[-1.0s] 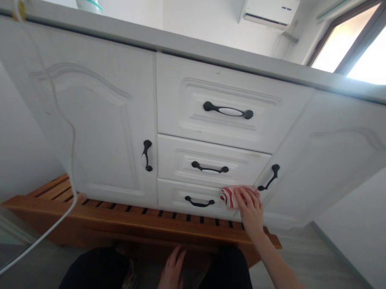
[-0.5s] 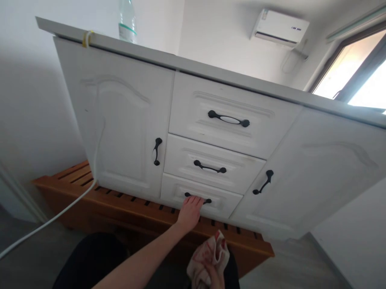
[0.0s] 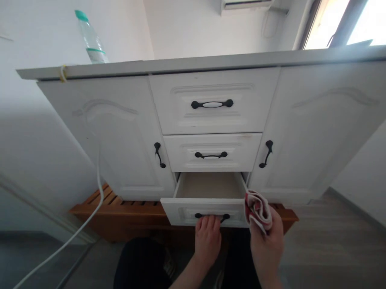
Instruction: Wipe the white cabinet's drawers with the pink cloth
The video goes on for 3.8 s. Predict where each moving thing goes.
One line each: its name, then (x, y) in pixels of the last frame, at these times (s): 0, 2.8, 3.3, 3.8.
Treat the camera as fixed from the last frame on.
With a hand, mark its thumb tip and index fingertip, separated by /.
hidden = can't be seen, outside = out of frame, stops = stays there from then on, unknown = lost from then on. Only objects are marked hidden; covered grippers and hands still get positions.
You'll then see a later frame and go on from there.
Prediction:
pink and white cloth: (258, 211) (188, 188) (212, 189) (235, 190)
right hand: (249, 215)/(257, 204) (186, 204)/(184, 208) unknown

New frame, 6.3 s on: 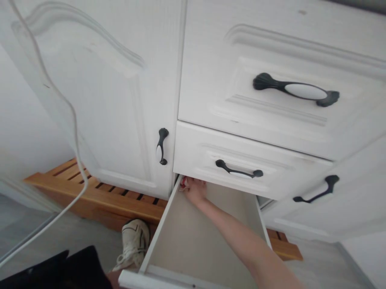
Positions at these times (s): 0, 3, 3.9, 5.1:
pink and white cloth: (185, 184) (248, 271) (167, 246) (126, 270)
white drawer with black handle: (196, 283) outside outside outside
left hand: (173, 279)/(174, 263) outside outside outside
right hand: (187, 189)/(185, 178) (245, 279)/(237, 250) (153, 254)/(158, 240) (133, 288)/(117, 279)

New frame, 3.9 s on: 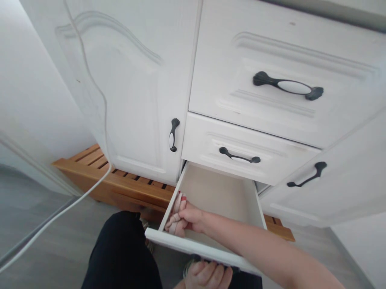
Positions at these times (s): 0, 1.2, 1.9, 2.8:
pink and white cloth: (177, 217) (148, 224) (248, 263) (292, 265)
white drawer with black handle: (208, 254) (210, 251) (212, 251) (218, 202)
left hand: (227, 270)/(229, 272) (222, 275)/(227, 273) (218, 280)/(227, 275) (220, 218)/(228, 212)
right hand: (166, 220)/(169, 212) (155, 236)/(143, 230) (261, 282)/outside (293, 278)/(291, 269)

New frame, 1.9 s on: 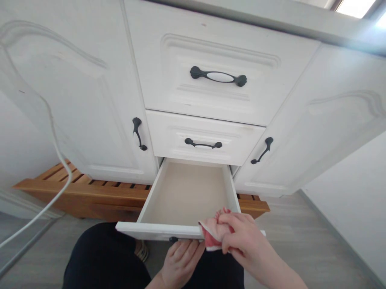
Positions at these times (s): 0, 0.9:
pink and white cloth: (215, 230) (259, 227)
white drawer with black handle: (191, 231) (196, 190)
left hand: (196, 253)/(204, 247) (198, 203)/(205, 196)
right hand: (224, 242)/(224, 254) (259, 236)/(260, 231)

